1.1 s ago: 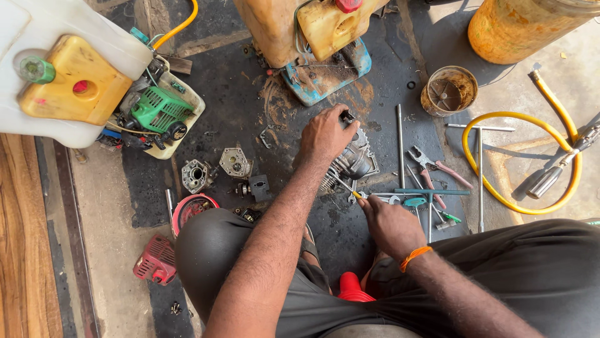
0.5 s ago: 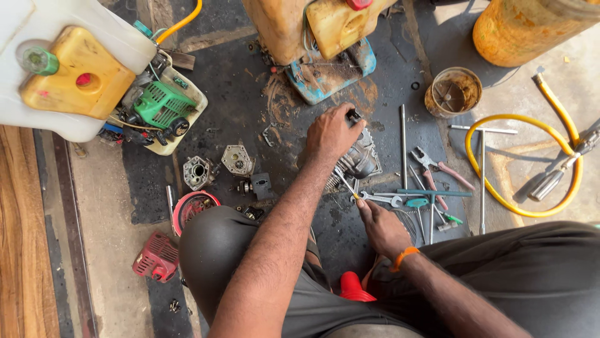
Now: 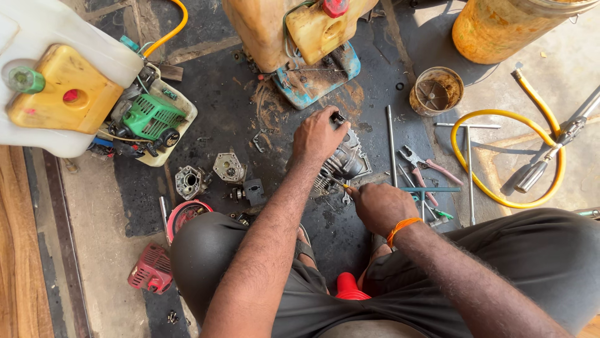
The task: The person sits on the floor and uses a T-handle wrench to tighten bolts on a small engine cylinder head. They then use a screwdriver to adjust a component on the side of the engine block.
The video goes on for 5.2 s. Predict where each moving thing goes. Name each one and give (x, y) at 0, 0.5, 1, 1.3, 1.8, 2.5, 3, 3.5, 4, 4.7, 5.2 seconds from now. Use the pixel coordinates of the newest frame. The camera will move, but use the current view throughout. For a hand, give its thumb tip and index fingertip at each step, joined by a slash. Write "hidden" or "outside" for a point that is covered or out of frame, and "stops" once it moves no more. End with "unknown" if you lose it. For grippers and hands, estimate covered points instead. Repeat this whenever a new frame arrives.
screwdriver with green and yellow handle: (349, 189) (344, 194) (342, 188) (344, 191) (340, 190) (346, 196) (368, 202) (342, 198) (340, 193) (343, 192) (346, 194)
right hand: (349, 191)/(368, 206) (348, 201)/(351, 203) (343, 188)/(359, 211) (343, 191)/(359, 215) (341, 193)/(353, 216) (348, 202)/(359, 219) (368, 209)/(376, 224) (346, 203)/(357, 222) (341, 200)/(357, 210) (344, 199)/(359, 209) (347, 204)/(362, 209)

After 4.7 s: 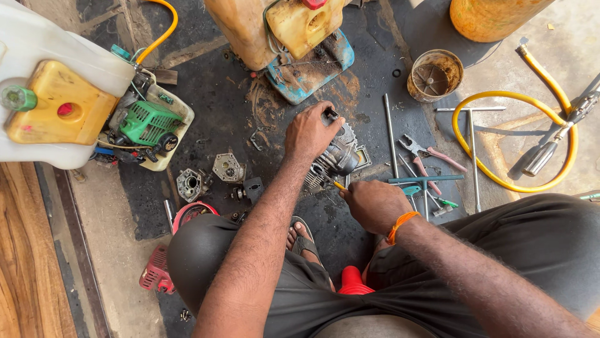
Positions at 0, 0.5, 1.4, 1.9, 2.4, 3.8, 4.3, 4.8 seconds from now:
screwdriver with green and yellow handle: (340, 187) (343, 189) (343, 196) (345, 197) (336, 200) (332, 200) (334, 199) (363, 190)
left hand: (341, 121)/(328, 107) (342, 121)/(330, 106) (344, 119)/(330, 103) (344, 114)/(328, 100) stops
right hand: (341, 194)/(358, 203) (345, 199)/(361, 202) (346, 209)/(359, 211) (344, 201)/(340, 218) (331, 205)/(326, 212) (323, 202)/(323, 217) (327, 200)/(331, 216) (361, 194)/(365, 202)

